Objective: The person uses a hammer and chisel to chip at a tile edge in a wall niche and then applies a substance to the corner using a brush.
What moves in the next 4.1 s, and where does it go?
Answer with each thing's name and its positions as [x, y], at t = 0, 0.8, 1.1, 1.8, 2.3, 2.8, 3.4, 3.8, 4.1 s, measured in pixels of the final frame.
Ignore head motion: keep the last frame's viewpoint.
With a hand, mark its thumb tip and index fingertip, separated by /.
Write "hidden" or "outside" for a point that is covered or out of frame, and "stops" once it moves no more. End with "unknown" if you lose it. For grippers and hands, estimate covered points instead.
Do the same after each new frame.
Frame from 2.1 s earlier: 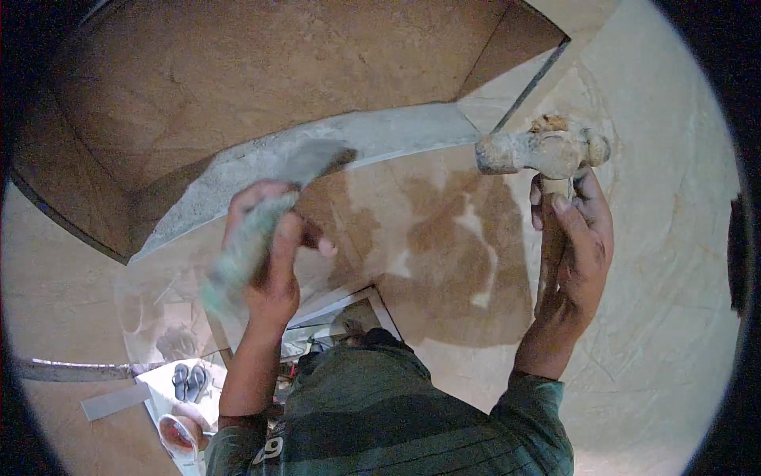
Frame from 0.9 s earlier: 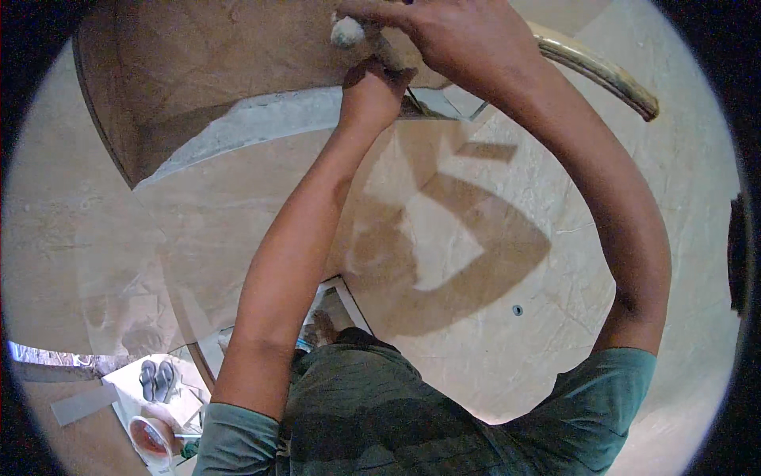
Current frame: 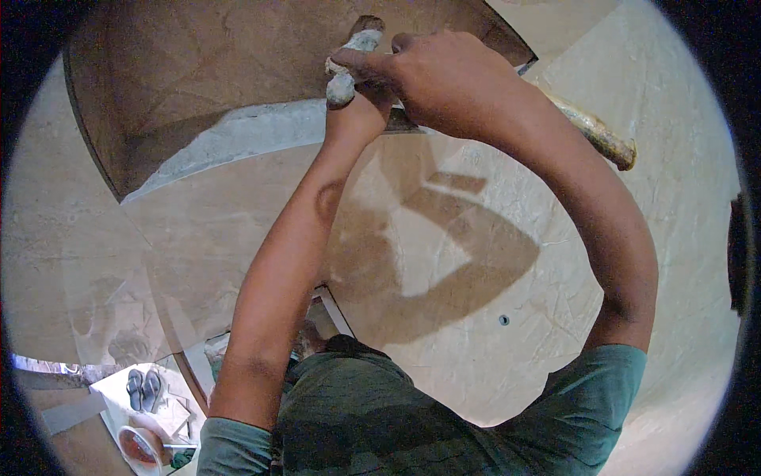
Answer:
ball-peen hammer with wooden handle: [347, 74] [349, 66] [347, 68] [330, 46] [338, 53] [358, 65] [365, 57] [359, 48] [358, 48]
chisel with pale green handle: hidden hidden hidden hidden hidden [376, 93] [384, 87] [393, 83] [395, 81]
left hand: [403, 83]/[390, 61] [399, 97]/[384, 83] [398, 102]/[386, 82] [399, 105]/[385, 88] [397, 106]/[386, 93] [405, 103]/[392, 90] [417, 97]/[395, 93] [409, 98]/[396, 91] [417, 98]/[396, 89]
right hand: [385, 88]/[360, 67] [397, 86]/[354, 54] [393, 81]/[338, 43] [398, 85]/[364, 50] [406, 91]/[358, 41] [414, 88]/[361, 45] [421, 83]/[385, 45] [415, 73]/[382, 36] [414, 66]/[372, 28]

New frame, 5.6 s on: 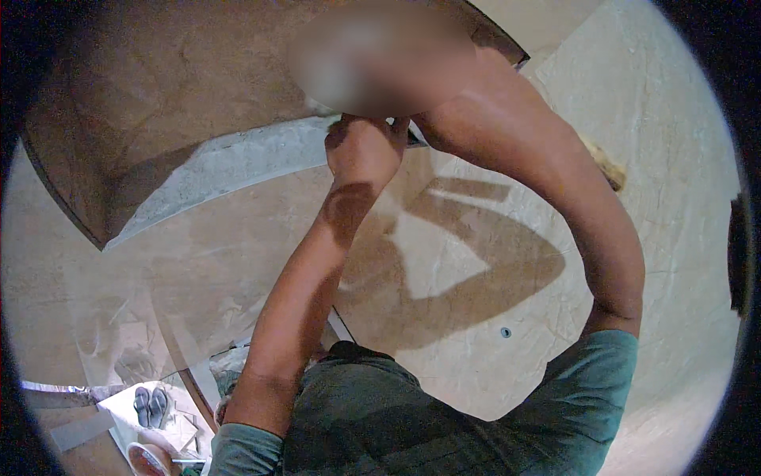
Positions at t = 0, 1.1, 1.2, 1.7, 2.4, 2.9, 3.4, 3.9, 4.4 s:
ball-peen hammer with wooden handle: [337, 65] [354, 53] [346, 50] [380, 87] [404, 57] [365, 58] [380, 68] [514, 158] [441, 278]
chisel with pale green handle: hidden [386, 95] [390, 101] [401, 113] [411, 104] [394, 92] [407, 101] [395, 98] [421, 226]
left hand: [403, 119]/[382, 113] [396, 117]/[383, 107] [399, 119]/[384, 113] [406, 120]/[388, 111] [405, 108]/[401, 96] [400, 109]/[384, 107] [410, 119]/[392, 114] [406, 114]/[395, 106] [426, 244]/[427, 232]
right hand: [409, 92]/[342, 52] [424, 86]/[375, 39] [426, 79]/[357, 34] [427, 112]/[386, 68] [453, 94]/[422, 42] [431, 83]/[394, 46] [438, 100]/[404, 57] [483, 179]/[494, 157] [421, 272]/[427, 246]

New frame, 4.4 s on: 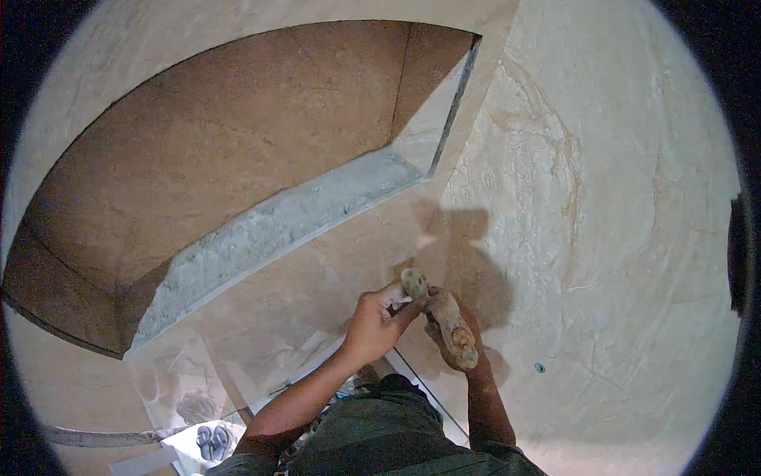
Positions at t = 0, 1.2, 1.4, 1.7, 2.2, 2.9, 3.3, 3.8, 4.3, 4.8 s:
ball-peen hammer with wooden handle: [452, 330] [438, 320] [429, 328] [422, 343] [415, 352] [376, 329] [344, 353] [371, 380] [355, 393] [349, 412]
chisel with pale green handle: [413, 286] [403, 316] [395, 328] [387, 341] [378, 346] [361, 349] [336, 372] [356, 394] [340, 402] hidden
left hand: [419, 306]/[421, 290] [442, 205]/[416, 171] [447, 199]/[425, 171] [436, 201]/[417, 174] [424, 210]/[418, 181] [310, 410]/[303, 407] outside outside outside outside
right hand: [429, 327]/[434, 297] [409, 345]/[407, 320] [407, 350]/[403, 327] [400, 360]/[397, 342] [400, 366]/[394, 340] [384, 354]/[371, 338] [355, 370]/[344, 359] [370, 394]/[361, 385] [354, 415]/[351, 413] [348, 423]/[340, 423]

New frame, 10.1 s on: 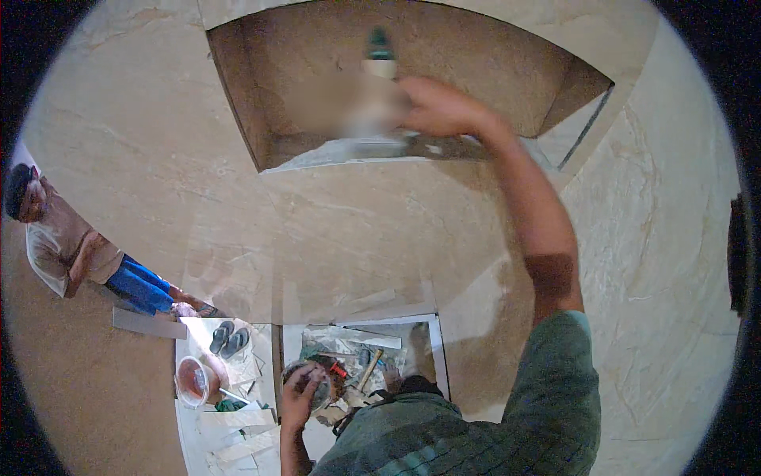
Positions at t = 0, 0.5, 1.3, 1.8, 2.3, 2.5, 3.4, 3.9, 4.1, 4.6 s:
paint brush with green-tipped handle: [377, 93] [404, 93] [272, 98] [329, 96] [373, 84] [452, 96] [497, 88] [464, 110] [515, 105] [431, 97]
left hand: [318, 382]/[317, 374] [321, 374]/[322, 369] [338, 373]/[335, 366] [335, 381]/[332, 372] [345, 364]/[342, 355] [346, 362]/[345, 353] [368, 371]/[367, 362] [353, 377]/[350, 368] [358, 377]/[356, 369] [353, 383]/[352, 375]
right hand: [399, 121]/[406, 103] [399, 114]/[397, 95] [300, 110]/[299, 97] [353, 103]/[348, 93] [395, 107]/[396, 91] [452, 113]/[458, 96] [490, 104]/[502, 95] [476, 110]/[481, 104] [508, 110]/[517, 104] [452, 118]/[466, 106]

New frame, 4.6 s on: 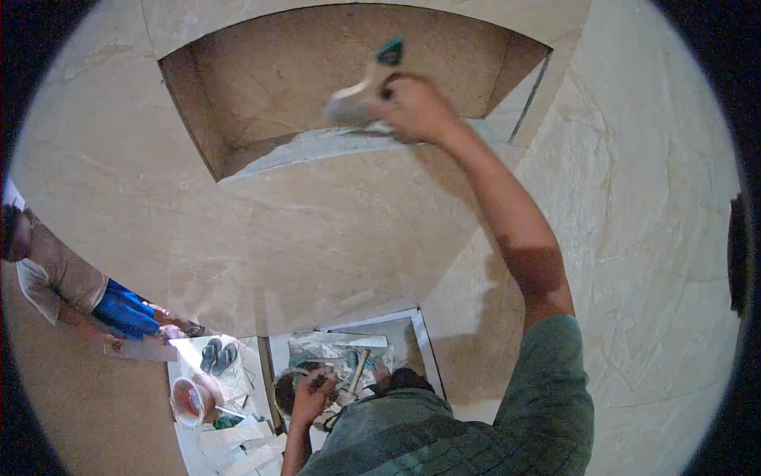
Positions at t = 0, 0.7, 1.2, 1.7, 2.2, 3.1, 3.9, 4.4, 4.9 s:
paint brush with green-tipped handle: [366, 90] [497, 100] [480, 83] [465, 97] [508, 106] [492, 85] [489, 98] [498, 94] [488, 104]
left hand: [332, 379]/[332, 372] [314, 385]/[313, 377] [317, 386]/[317, 383] stops
right hand: [387, 107]/[402, 94] [490, 115]/[503, 102] [484, 98]/[497, 90] [477, 96]/[483, 90] [507, 113]/[511, 104] [496, 106]/[504, 93] [495, 106]/[506, 94] [499, 110]/[508, 99] [491, 116]/[499, 106]

